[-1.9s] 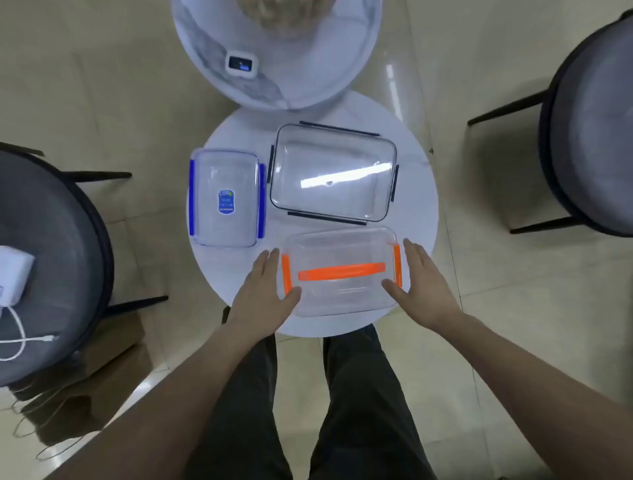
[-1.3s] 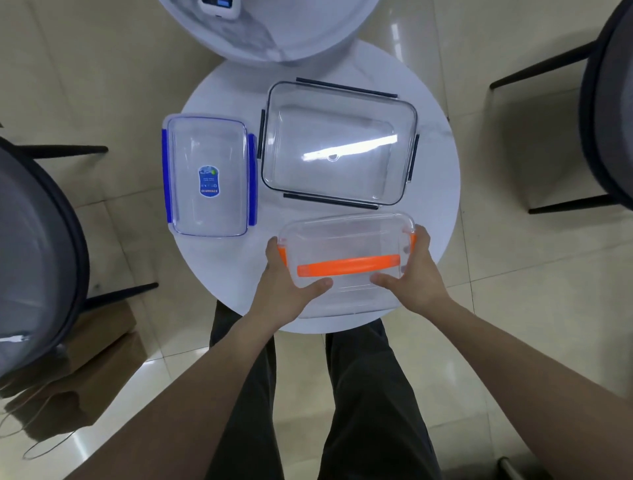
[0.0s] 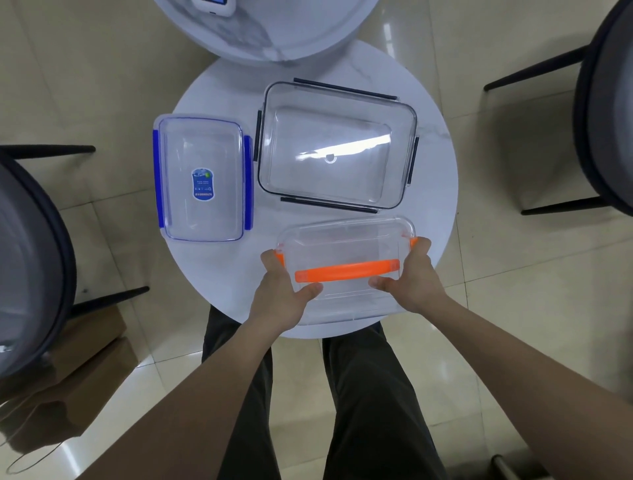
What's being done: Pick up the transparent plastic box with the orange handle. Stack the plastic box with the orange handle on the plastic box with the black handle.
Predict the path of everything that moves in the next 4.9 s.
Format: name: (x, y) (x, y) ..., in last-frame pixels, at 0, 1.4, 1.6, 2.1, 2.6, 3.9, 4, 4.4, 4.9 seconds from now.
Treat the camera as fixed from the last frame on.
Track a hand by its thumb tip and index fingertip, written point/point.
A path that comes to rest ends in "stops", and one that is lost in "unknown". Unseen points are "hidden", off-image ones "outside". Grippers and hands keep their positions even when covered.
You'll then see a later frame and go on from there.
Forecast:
clear plastic box with orange handle: (347, 270) (332, 233) (339, 215) (353, 148) (356, 126) (350, 118) stops
left hand: (320, 284)/(287, 253) (280, 249)/(239, 192) (285, 228)/(237, 163) (298, 157)/(263, 101) (307, 130)/(285, 98) (298, 121)/(262, 67) (297, 122)/(265, 72) (306, 120)/(262, 72) (301, 131)/(220, 48)
right hand: (368, 279)/(401, 246) (378, 250)/(430, 193) (384, 232)/(435, 174) (395, 169)/(448, 116) (392, 146)/(443, 105) (388, 135)/(429, 104) (388, 135)/(430, 103) (386, 131)/(434, 94) (366, 149)/(450, 72)

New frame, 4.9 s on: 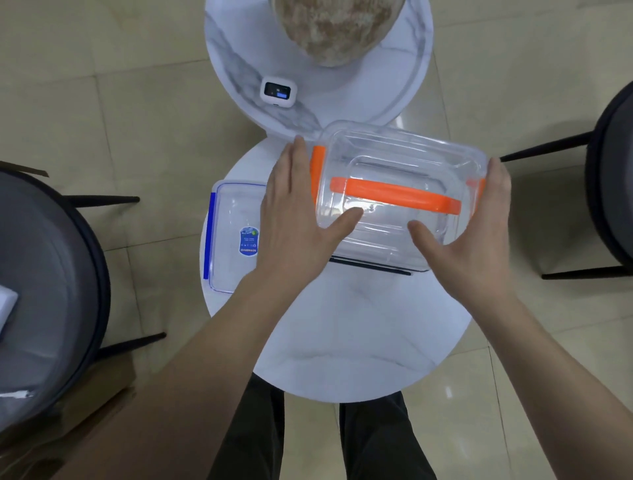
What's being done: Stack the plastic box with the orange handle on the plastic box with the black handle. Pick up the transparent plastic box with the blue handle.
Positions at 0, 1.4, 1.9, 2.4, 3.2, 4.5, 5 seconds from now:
clear plastic box with blue latches: (249, 239) (249, 239) (248, 240) (247, 256) (245, 255) (218, 276) (158, 299)
left hand: (358, 205)/(295, 138) (248, 275)/(210, 222) (246, 281)/(211, 216) (244, 294)/(204, 233) (243, 292)/(203, 230) (187, 290)/(169, 274) (113, 338)/(74, 309)
right hand: (413, 222)/(489, 163) (244, 285)/(253, 229) (243, 286)/(248, 216) (248, 291)/(258, 233) (248, 277)/(263, 224) (234, 320)/(236, 245) (194, 370)/(186, 245)

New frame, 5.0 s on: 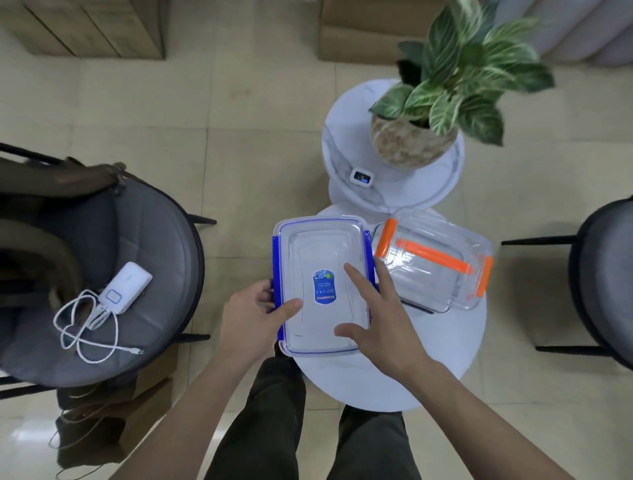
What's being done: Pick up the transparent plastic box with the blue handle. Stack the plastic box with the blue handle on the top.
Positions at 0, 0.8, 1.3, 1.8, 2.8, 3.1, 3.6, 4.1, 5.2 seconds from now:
clear plastic box with blue latches: (323, 286) (439, 296) (500, 287) (566, 285) outside (624, 319) (620, 321) (537, 282) (464, 254)
left hand: (299, 301)/(282, 284) (386, 322)/(363, 285) (446, 324)/(428, 293) (505, 321)/(470, 290) (491, 327)/(451, 322) (474, 321)/(446, 327) (487, 316)/(451, 315) (446, 285)/(424, 294) (404, 255)/(392, 257)
right hand: (335, 325)/(346, 263) (462, 365)/(533, 272) (549, 379)/(582, 315) (630, 382)/(608, 332) outside outside outside (606, 327)/(601, 333) (503, 291)/(501, 286)

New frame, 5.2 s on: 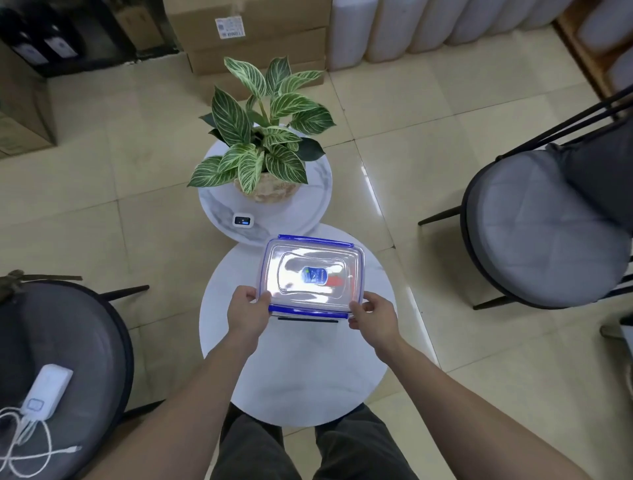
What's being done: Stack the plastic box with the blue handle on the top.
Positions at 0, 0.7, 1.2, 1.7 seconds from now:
left hand: (266, 293)/(259, 296) (259, 290)/(260, 275) (267, 292)/(266, 270) (265, 295)/(262, 275)
right hand: (352, 299)/(351, 295) (361, 294)/(360, 281) stops

